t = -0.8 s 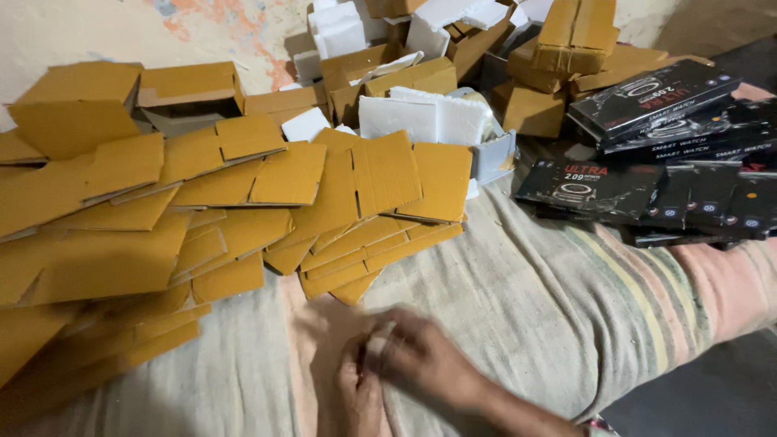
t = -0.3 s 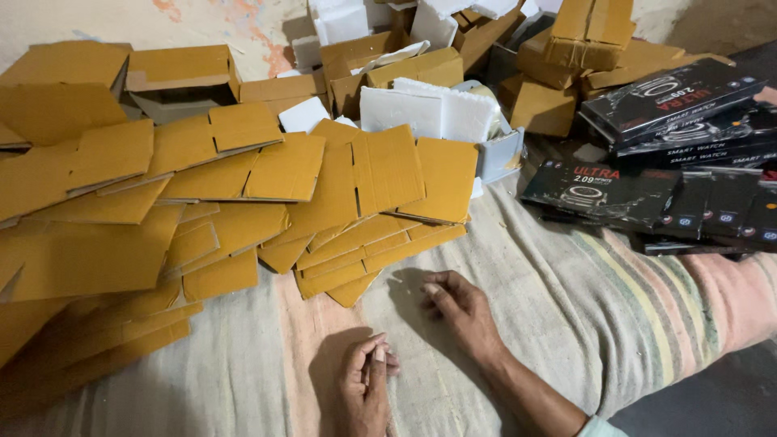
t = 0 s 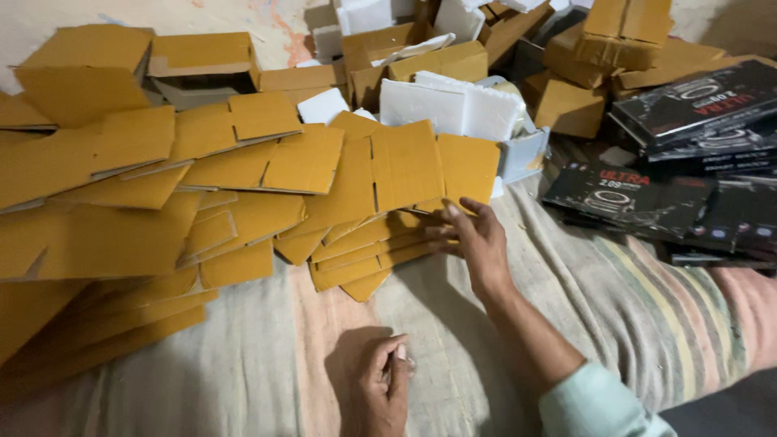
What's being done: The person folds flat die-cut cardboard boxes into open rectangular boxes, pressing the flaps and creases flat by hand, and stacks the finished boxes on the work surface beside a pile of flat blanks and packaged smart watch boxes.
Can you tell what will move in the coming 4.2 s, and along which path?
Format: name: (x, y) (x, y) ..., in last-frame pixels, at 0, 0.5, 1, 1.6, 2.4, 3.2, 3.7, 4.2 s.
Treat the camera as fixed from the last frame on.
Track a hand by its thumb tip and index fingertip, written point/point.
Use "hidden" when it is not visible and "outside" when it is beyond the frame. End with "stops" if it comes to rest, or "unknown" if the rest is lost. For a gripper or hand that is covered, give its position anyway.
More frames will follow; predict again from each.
yellow-brown die-cut cardboard box: (369, 177) (394, 200) (456, 337) (423, 333) (402, 310) (412, 325) stops
left hand: (400, 357)/(404, 344) (383, 352)/(381, 332) (349, 349)/(344, 327) (289, 376)/(304, 335) (289, 368)/(334, 340) (348, 411)/(329, 327) (350, 411)/(311, 325) (379, 387)/(391, 355)
right hand: (457, 213)/(459, 202) (476, 210)/(466, 212) (568, 348)/(549, 345) (547, 330)/(529, 274) (520, 302)/(486, 240) (488, 276)/(469, 258) (452, 279)/(444, 257) (466, 267)/(467, 250)

